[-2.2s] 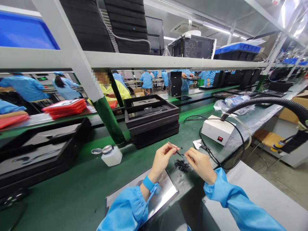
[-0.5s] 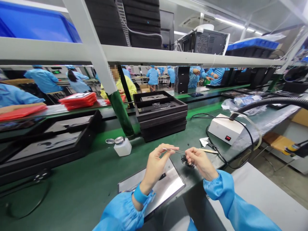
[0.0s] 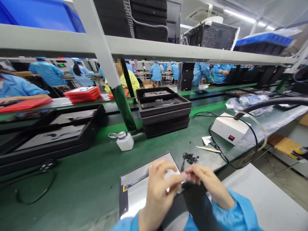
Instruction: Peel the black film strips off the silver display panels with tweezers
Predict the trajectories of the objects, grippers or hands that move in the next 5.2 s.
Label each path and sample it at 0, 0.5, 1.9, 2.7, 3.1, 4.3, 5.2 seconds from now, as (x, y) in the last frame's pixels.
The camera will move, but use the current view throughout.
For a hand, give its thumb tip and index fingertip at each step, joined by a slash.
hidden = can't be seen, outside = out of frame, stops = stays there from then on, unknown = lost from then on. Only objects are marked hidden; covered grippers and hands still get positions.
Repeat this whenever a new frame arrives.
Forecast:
silver display panel: (147, 185) (150, 185) (141, 188) (141, 184) stops
metal tweezers: (183, 167) (204, 204) (179, 219) (176, 223) (175, 224) (176, 223) (178, 200)
left hand: (177, 176)/(186, 179) (163, 204)/(166, 185) (156, 226)/(162, 209) (156, 225)/(163, 210) (156, 224)/(163, 211) (163, 223)/(167, 204) (163, 222)/(167, 205)
right hand: (191, 164)/(185, 175) (200, 189)/(195, 201) (183, 224)/(177, 222) (182, 224)/(178, 229) (173, 218)/outside (176, 225)/outside (178, 193)/(185, 215)

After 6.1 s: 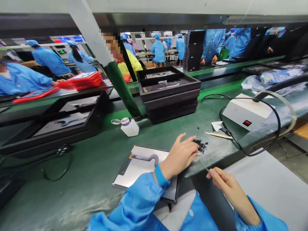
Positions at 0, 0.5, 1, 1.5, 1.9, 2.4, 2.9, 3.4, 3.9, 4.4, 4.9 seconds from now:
metal tweezers: (205, 168) (209, 164) (188, 190) (185, 191) (184, 190) (185, 191) (183, 191) (184, 193) (184, 192) (185, 190) (187, 186)
left hand: (198, 153)/(198, 157) (203, 157)/(203, 160) (195, 144)/(201, 142) (173, 212)/(178, 172) (174, 207)/(178, 174) stops
right hand: (208, 170)/(206, 181) (212, 163)/(209, 173) (193, 193)/(191, 196) (190, 193)/(187, 197) (190, 193)/(189, 202) (189, 194)/(189, 205) (183, 190)/(190, 203) (183, 190)/(187, 203) (185, 189)/(187, 203) (185, 187)/(187, 201) (188, 183)/(190, 196)

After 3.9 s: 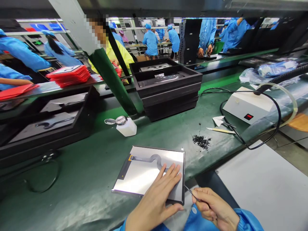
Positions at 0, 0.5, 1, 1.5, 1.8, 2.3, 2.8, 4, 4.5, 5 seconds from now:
metal tweezers: (191, 191) (191, 189) (194, 185) (199, 176) (206, 171) (206, 160) (208, 169) (190, 191) stops
left hand: (182, 206)/(183, 174) (182, 206)/(183, 175) (182, 206)/(183, 174) (182, 205)/(183, 173) (182, 206)/(183, 174) (195, 159)/(196, 155) (200, 144)/(196, 149) (184, 173)/(187, 167) (181, 205)/(180, 180) (181, 202)/(180, 178)
right hand: (192, 189)/(194, 201) (192, 187)/(194, 199) (195, 182)/(197, 195) (201, 173)/(201, 184) (206, 165)/(205, 177) (207, 161)/(210, 170) (207, 173)/(207, 176) (194, 192)/(195, 197) (194, 193)/(195, 198) (192, 190)/(198, 200)

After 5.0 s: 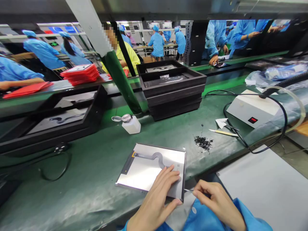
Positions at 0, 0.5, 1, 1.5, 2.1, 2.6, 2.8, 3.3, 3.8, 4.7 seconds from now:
left hand: (181, 200)/(180, 177) (181, 200)/(180, 177) (181, 200)/(180, 178) (179, 199)/(183, 187) (177, 197)/(186, 192) (180, 199)/(183, 182) stops

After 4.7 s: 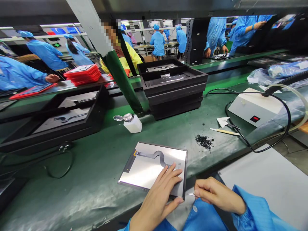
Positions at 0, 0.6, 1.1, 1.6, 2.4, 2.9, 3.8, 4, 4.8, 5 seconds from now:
metal tweezers: (192, 194) (193, 199) (193, 203) (194, 206) (190, 193) (190, 189) (190, 191) (191, 192) (190, 194) (190, 196)
right hand: (190, 190)/(200, 200) (192, 194)/(202, 205) (193, 198)/(202, 209) (193, 201)/(203, 213) (191, 196)/(196, 202) (191, 191)/(196, 194) (192, 191)/(195, 199) (190, 195)/(194, 197) (190, 194)/(195, 203) (190, 195)/(196, 204)

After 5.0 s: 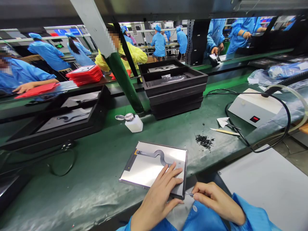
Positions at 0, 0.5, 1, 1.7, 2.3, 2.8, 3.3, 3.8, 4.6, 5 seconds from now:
metal tweezers: (190, 194) (191, 197) (191, 201) (193, 210) (194, 220) (195, 227) (197, 216) (206, 192) (204, 183) (194, 199)
thin black film strip: hidden hidden (186, 200) (186, 206) (187, 211) (188, 219) (191, 215) (204, 192) (196, 139) hidden
right hand: (190, 194)/(196, 203) (190, 196)/(198, 206) (191, 201)/(199, 212) (191, 211)/(203, 219) (193, 221)/(203, 230) (195, 230)/outside (197, 218)/(204, 229) (203, 193)/(205, 198) (206, 187)/(203, 189) (197, 201)/(195, 205)

